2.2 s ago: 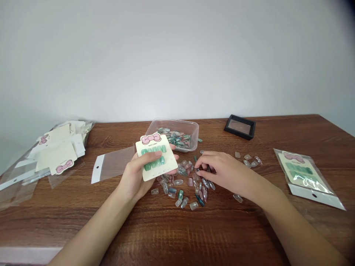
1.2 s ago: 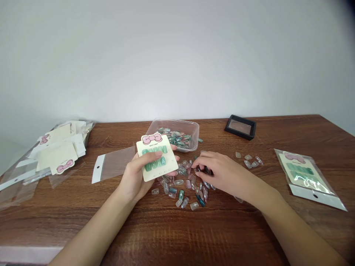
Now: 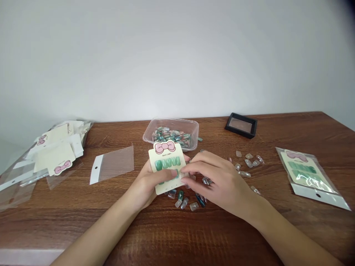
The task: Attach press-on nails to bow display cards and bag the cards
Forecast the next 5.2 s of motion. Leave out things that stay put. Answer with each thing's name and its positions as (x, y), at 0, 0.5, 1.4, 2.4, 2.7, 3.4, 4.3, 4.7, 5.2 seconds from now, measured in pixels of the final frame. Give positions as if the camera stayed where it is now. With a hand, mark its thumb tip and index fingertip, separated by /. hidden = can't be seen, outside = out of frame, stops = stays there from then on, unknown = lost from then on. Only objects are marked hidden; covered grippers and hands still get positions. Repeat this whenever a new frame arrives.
pink bow display card with green nails: (168, 168) (168, 168) (161, 163) (173, 190) (176, 193) (195, 155) stops
clear plastic bag with white header: (113, 164) (113, 164) (113, 164) (113, 164) (113, 164) hidden (120, 156) (126, 161) (136, 167)
left hand: (182, 172)/(185, 156) (182, 173)/(187, 157) (170, 155)/(177, 152) (174, 163)/(195, 183) (172, 163)/(196, 160) unknown
right hand: (186, 176)/(184, 175) (185, 175)/(184, 175) (179, 180)/(173, 168) (194, 163)/(187, 155) (189, 169)/(191, 179) (210, 139)/(208, 149) stops

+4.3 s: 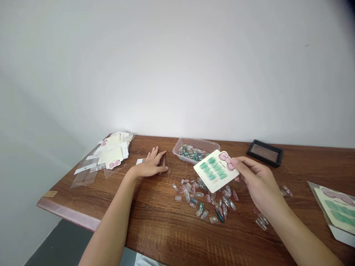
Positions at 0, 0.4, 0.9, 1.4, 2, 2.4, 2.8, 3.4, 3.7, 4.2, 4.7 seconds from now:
clear plastic bag with white header: (153, 163) (157, 168) (163, 175) (164, 174) (155, 146) (151, 148) (151, 149) (147, 149) (151, 148) (159, 151) (158, 151)
left hand: (165, 167)/(167, 155) (165, 163)/(165, 155) (159, 156)/(157, 151) (156, 155)/(155, 152) (140, 135)/(141, 133) (134, 134)/(137, 132) (136, 134)/(138, 132) (140, 135)/(142, 134) (144, 136)/(145, 135) (148, 139)/(152, 139) unknown

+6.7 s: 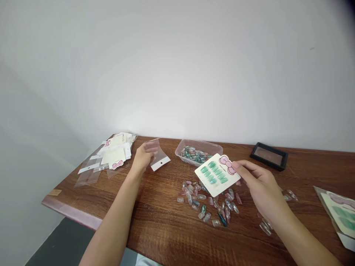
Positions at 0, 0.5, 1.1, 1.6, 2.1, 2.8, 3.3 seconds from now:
pink bow display card with green nails: (217, 174) (217, 174) (217, 175) (216, 175) (214, 169) (204, 141) (207, 146)
clear plastic bag with white header: (156, 154) (158, 152) (157, 152) (160, 150) (170, 155) (191, 165) (192, 171)
left hand: (154, 144)/(154, 143) (156, 143)/(158, 143) (157, 143)/(159, 141) (161, 144)/(163, 142) (173, 148)/(175, 145) (195, 167)/(193, 162) (197, 171)/(194, 164)
right hand: (231, 164)/(229, 170) (230, 163)/(228, 170) (230, 163)/(228, 170) (230, 164)/(228, 170) (229, 164)/(227, 164) (223, 141)/(221, 138) (229, 147)/(227, 141)

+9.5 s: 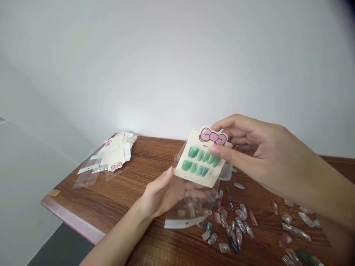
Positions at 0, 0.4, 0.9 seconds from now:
pink bow display card with green nails: (202, 158) (195, 162) (197, 158)
clear plastic bag with white header: (190, 197) (185, 215) (178, 197)
left hand: (174, 165)/(205, 163) (164, 167)/(222, 184) (158, 166)/(218, 183)

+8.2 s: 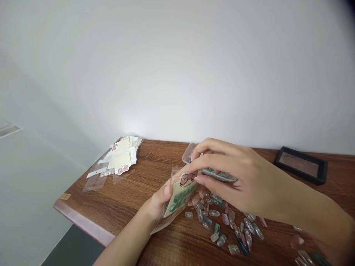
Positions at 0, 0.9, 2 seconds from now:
pink bow display card with green nails: (181, 194) (185, 204) (197, 148)
clear plastic bag with white header: hidden (180, 208) (184, 157)
right hand: (201, 173)/(189, 176) (193, 181)/(192, 186) (209, 136)/(211, 141)

